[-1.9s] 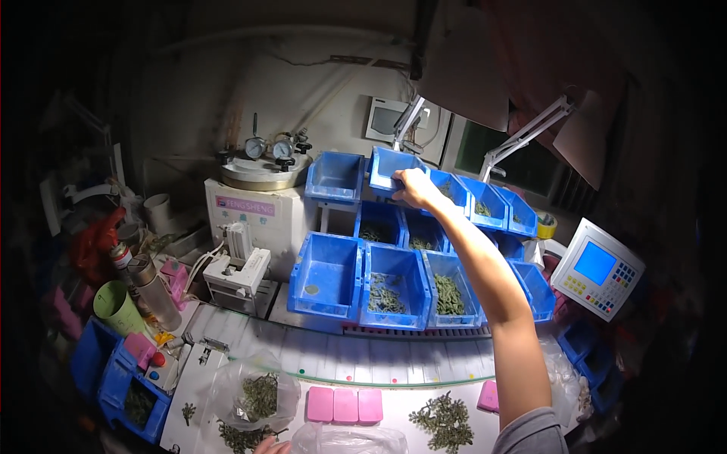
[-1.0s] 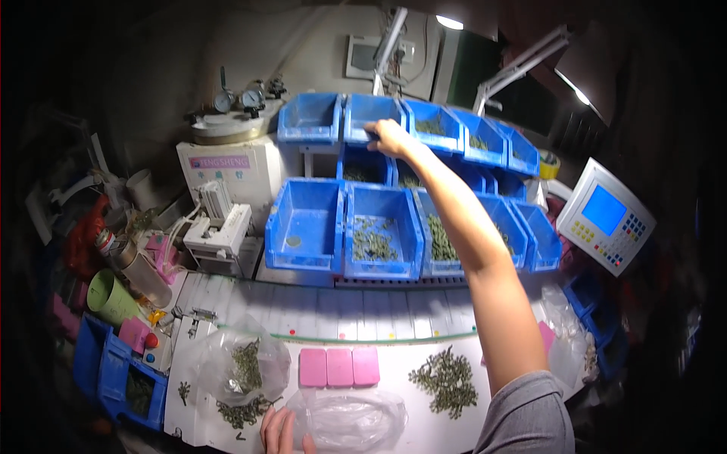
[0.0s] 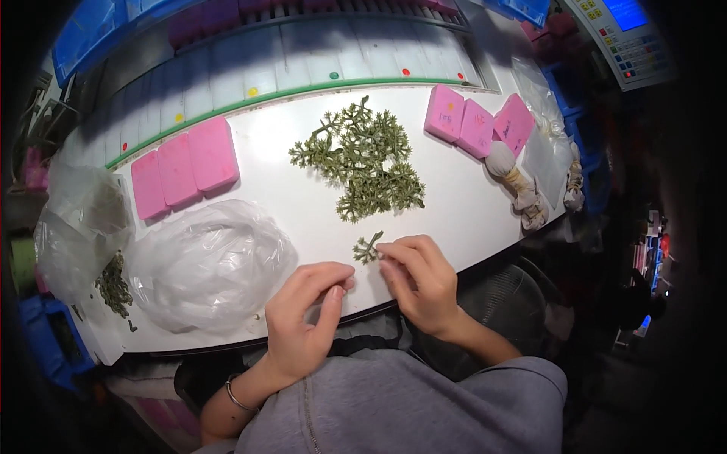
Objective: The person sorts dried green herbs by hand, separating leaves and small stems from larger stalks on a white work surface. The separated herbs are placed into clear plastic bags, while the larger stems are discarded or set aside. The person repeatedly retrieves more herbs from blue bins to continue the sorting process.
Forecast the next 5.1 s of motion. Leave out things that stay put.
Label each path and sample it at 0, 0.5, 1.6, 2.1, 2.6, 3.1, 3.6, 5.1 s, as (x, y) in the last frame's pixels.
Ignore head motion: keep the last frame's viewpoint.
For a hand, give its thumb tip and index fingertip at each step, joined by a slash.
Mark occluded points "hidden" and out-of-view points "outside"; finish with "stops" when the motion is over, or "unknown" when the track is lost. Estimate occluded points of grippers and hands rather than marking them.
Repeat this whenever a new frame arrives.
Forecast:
green sprig: (367, 247) (360, 257) (313, 293) hidden hidden hidden hidden hidden
green sprig: hidden hidden (344, 218) (344, 218) (338, 210) (322, 215) (323, 231) hidden
left hand: (333, 288)/(346, 274) (327, 277)/(335, 259) (293, 241)/(345, 256) (318, 247)/(351, 264) (321, 251)/(349, 269) (300, 254)/(332, 267) unknown
right hand: (387, 262)/(386, 244) (380, 253)/(382, 245) (373, 256)/(377, 247) (368, 219)/(358, 202) (361, 231)/(364, 213) (347, 227)/(344, 216) (347, 239)/(346, 228) (370, 231)/(373, 222)

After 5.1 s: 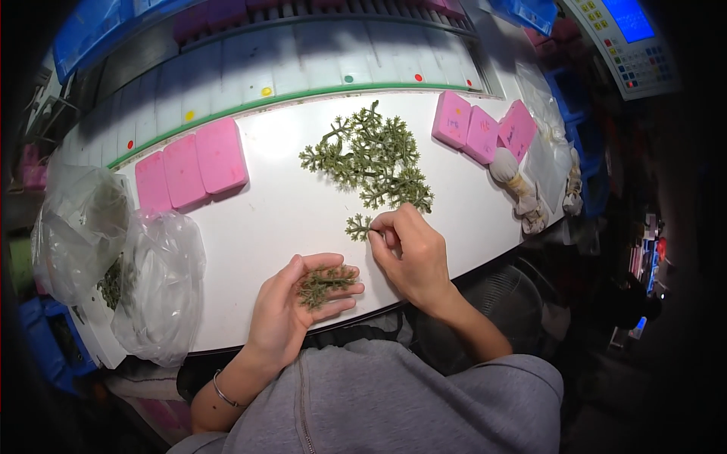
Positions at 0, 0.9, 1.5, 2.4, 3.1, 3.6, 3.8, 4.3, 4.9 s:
bunch of green sprigs: (321, 287) (312, 290) (302, 290) (304, 286) (301, 282) (299, 285) (292, 286) (295, 285) (280, 291)
green sprig: hidden hidden hidden hidden (336, 192) (336, 192) (345, 204) (324, 239) (324, 236)
left hand: (295, 255)/(340, 262) (279, 257)/(328, 261) (271, 260)/(318, 259) (273, 256)/(320, 255) (265, 252)/(313, 248) (265, 257)/(313, 253) (259, 259)/(306, 254) (265, 259)/(311, 252) (248, 265)/(292, 258)
right hand: (374, 234)/(378, 225) (367, 236)/(354, 218) (378, 234)/(383, 229) (351, 220)/(362, 212) (338, 226)/(335, 205) (335, 212)/(350, 212) (349, 226)/(362, 222) (347, 267)/(353, 262) (332, 250)/(343, 242)

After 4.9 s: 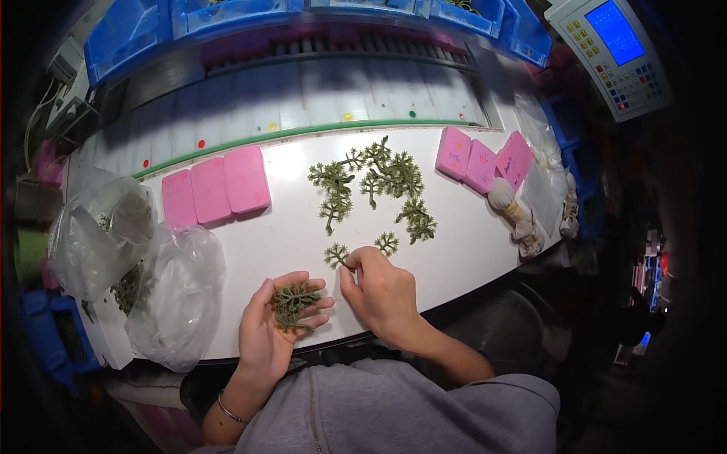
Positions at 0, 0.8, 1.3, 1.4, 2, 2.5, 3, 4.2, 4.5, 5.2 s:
bunch of green sprigs: (294, 305) (299, 306) (303, 300) (302, 300) (309, 300) (313, 297) (280, 286) (219, 304) (160, 292) (171, 287)
green sprig: (386, 244) (386, 244) (386, 244) (386, 242) (365, 243) (355, 253) hidden hidden hidden hidden
green sprig: hidden hidden hidden hidden (329, 213) (329, 213) (335, 212) (307, 236) (314, 231) hidden
left hand: (266, 280)/(307, 276) (272, 281)/(311, 279) (280, 273)/(320, 269) (280, 271)/(320, 269) (288, 271)/(327, 270) (288, 270)/(329, 268) (251, 262)/(289, 253) (173, 291)/(207, 262) (129, 292)/(141, 262) (266, 245)/(313, 245)
right hand: (343, 271)/(354, 263) (347, 277)/(359, 272) (366, 260)/(383, 264) (371, 257)/(386, 263) (375, 263)/(386, 260) (356, 277)/(367, 270) (332, 231)/(346, 228) (320, 278)/(316, 274) (338, 227)/(334, 219) (335, 252)/(338, 240)

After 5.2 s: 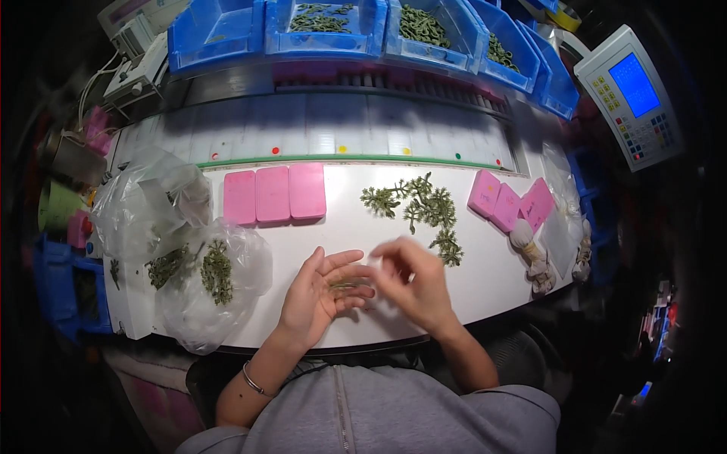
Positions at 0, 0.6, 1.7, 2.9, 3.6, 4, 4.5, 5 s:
bunch of green sprigs: (344, 286) (337, 289) (330, 282) (332, 269) (335, 274) (346, 279) (355, 278) (355, 282)
green sprig: hidden hidden hidden hidden (415, 219) (399, 254) hidden hidden
left hand: (318, 250)/(357, 257) (321, 259)/(356, 263) (314, 255)/(348, 259) (308, 246)/(348, 250) (316, 253)/(353, 258) (329, 257)/(364, 265) (336, 255)/(372, 261) (337, 259)/(371, 265)
right hand: (378, 265)/(382, 255) (379, 266)/(386, 257) (383, 247)/(394, 244) (381, 230)/(390, 207) (411, 236)/(421, 236) (404, 270)/(407, 271) (410, 233)/(423, 242) (411, 264)/(420, 262)

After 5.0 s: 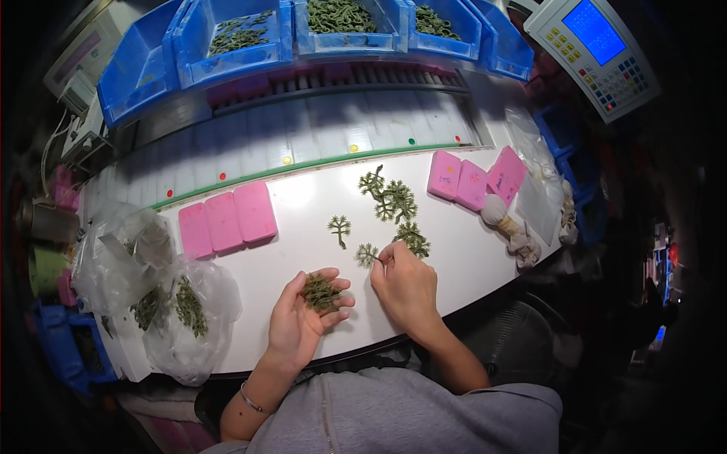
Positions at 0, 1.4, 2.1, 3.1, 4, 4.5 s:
bunch of green sprigs: (320, 293) (334, 305) (337, 304) (339, 304) stops
green sprig: hidden hidden hidden (413, 233) (413, 233) (384, 267)
left hand: (298, 273)/(333, 273) (315, 280)/(351, 283) (316, 279)/(353, 280) (319, 278)/(357, 280) stops
right hand: (376, 263)/(385, 260) (388, 270)/(397, 267) (405, 265)/(412, 262) (396, 263)/(399, 254) (387, 284)/(392, 272) (396, 276)/(400, 267)

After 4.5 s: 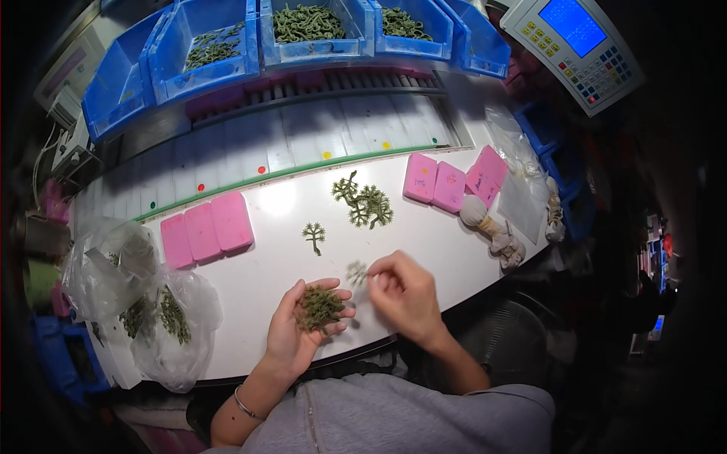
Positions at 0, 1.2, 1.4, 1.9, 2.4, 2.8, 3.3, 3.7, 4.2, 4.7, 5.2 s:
bunch of green sprigs: (319, 308) (166, 313) (171, 316) stops
bunch of green sprigs: hidden hidden hidden (361, 262) (366, 289) (367, 289) (340, 315) (327, 316) (316, 308) (314, 311) (312, 313)
left hand: (298, 283)/(336, 283) (172, 321)/(173, 302) (249, 323)/(252, 304) (324, 314)/(338, 308) (330, 307)/(348, 307) (323, 302)/(338, 294) (315, 286)/(348, 289) (314, 291)/(344, 294) (299, 286)/(333, 288) (297, 292)/(328, 293) (294, 286)/(332, 287)
right hand: (372, 282)/(375, 272) (384, 223)/(395, 217) (377, 228)/(387, 222) (377, 270)/(379, 264) (382, 285)/(381, 278) (380, 296)/(384, 288) (364, 302)/(369, 296) (380, 261)/(393, 260) (351, 265)/(356, 256) (346, 262)/(353, 259) (364, 253)/(363, 241)

